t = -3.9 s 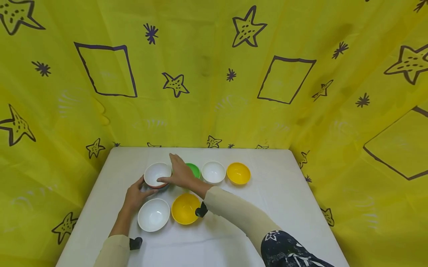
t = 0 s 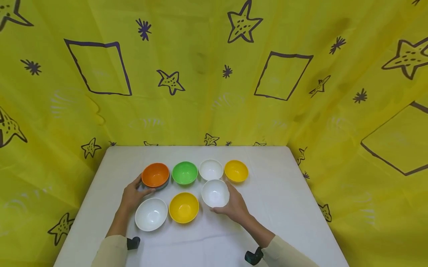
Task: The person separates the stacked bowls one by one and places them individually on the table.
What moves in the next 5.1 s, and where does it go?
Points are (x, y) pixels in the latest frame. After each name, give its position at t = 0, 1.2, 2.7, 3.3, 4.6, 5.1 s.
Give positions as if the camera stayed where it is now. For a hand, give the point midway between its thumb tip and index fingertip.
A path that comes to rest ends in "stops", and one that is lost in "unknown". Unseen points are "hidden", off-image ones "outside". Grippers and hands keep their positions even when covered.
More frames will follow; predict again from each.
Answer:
right hand: (220, 194) (220, 199) (178, 166) (160, 164) (159, 176) (158, 174)

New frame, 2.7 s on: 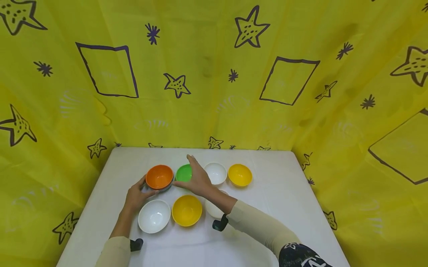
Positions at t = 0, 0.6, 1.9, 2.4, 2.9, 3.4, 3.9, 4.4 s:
orange bowl: (159, 177) (159, 177) (158, 177) (157, 175) (160, 172) (174, 172) (200, 177) (227, 182)
right hand: (183, 168) (165, 166) (163, 178) (162, 175) (165, 173) (178, 174) (203, 179) (230, 185)

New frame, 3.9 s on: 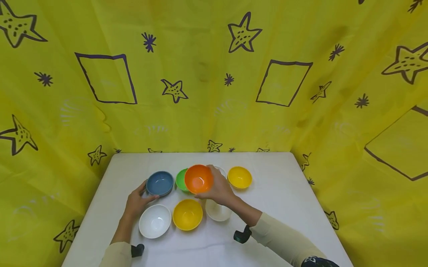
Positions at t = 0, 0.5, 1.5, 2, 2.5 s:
orange bowl: (199, 179) (226, 184) (247, 198) (247, 202) (246, 203)
right hand: (202, 182) (229, 187) (250, 201) (249, 204) (250, 204)

